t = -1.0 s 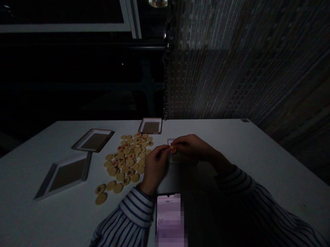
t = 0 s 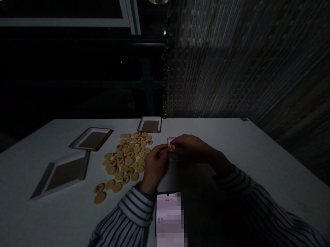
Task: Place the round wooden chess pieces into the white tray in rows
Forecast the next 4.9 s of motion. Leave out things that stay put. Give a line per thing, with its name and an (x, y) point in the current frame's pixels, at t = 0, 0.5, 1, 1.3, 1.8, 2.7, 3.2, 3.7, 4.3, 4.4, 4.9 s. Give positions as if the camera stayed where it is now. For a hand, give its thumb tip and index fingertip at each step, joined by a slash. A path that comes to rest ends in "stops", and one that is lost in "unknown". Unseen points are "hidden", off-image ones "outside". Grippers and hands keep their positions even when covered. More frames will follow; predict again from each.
left hand: (170, 148)/(169, 146) (167, 153)/(170, 148) (167, 156)/(171, 152) stops
right hand: (172, 150)/(170, 147) (177, 150)/(175, 150) (179, 153)/(180, 154) (179, 157)/(180, 156) (178, 157)/(181, 158) stops

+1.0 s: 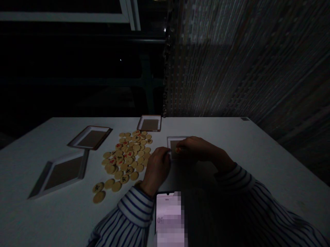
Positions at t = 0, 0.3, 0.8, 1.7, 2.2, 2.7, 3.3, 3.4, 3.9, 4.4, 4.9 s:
right hand: (179, 152)/(180, 153) (179, 156)/(181, 155) (178, 156)/(181, 157) (180, 158)/(181, 160) (180, 158)/(181, 160) (180, 158)/(180, 161) (180, 159)/(179, 160) (180, 158)/(179, 161) (179, 158)/(180, 160) (181, 156)/(183, 156) (189, 137)/(187, 134)

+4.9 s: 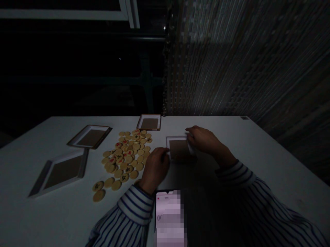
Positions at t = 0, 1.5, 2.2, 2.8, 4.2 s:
left hand: (165, 156)/(169, 150) (157, 149)/(157, 143) (118, 152)/(118, 146) (95, 162)/(98, 155) (99, 174)/(103, 169)
right hand: (189, 136)/(186, 132) (187, 136)/(181, 129) (180, 139)/(175, 133) (162, 147)/(158, 140) (142, 162)/(142, 163)

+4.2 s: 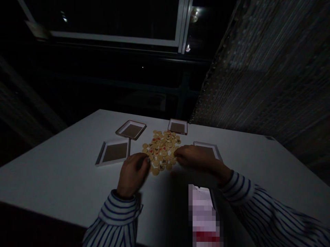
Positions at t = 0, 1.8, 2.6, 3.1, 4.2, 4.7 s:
left hand: (148, 159)/(148, 157) (178, 166)/(177, 156) (178, 168)/(178, 163) (178, 170)/(178, 167) (144, 152)/(144, 149) (137, 151)/(137, 149)

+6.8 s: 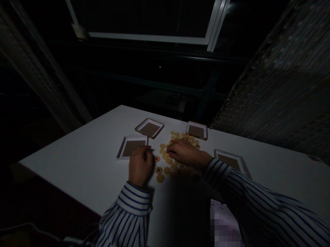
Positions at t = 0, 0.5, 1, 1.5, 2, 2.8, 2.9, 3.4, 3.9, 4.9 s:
round wooden chess piece with black character: hidden hidden hidden hidden hidden (163, 151) (162, 152) (160, 155) (154, 163) hidden
left hand: (149, 151)/(152, 147) (149, 151)/(152, 147) (159, 154)/(160, 151) (170, 164)/(173, 160) (167, 155)/(167, 152) (159, 149)/(161, 148) (159, 149)/(161, 148) (154, 149)/(156, 149) (143, 145)/(144, 145) (164, 160)/(165, 156)
right hand: (170, 154)/(168, 154) (157, 146)/(157, 146) (163, 143)/(161, 145) (174, 144)/(173, 146) (175, 145)/(172, 145) (167, 152)/(162, 148) (165, 153)/(161, 148) (161, 159)/(159, 153) (154, 167)/(154, 165) (173, 155)/(172, 157)

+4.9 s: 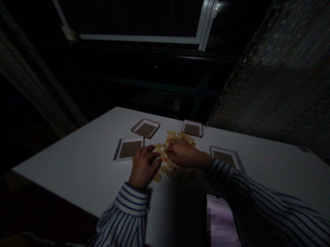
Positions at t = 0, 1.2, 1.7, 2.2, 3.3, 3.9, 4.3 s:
round wooden chess piece with red character: (166, 160) (166, 159) (167, 155) (171, 156) (200, 159) (212, 157) (219, 156)
left hand: (160, 159)/(161, 155) (157, 156)/(160, 154) (160, 154)/(159, 150) (169, 156)/(167, 153) (197, 158)/(193, 154) (210, 157)/(206, 154) (217, 154)/(213, 152)
right hand: (169, 154)/(168, 156) (166, 160)/(167, 158) (167, 157)/(166, 155) (171, 159)/(171, 156) (216, 154)/(207, 147) (220, 156)/(212, 153) (222, 154)/(214, 153)

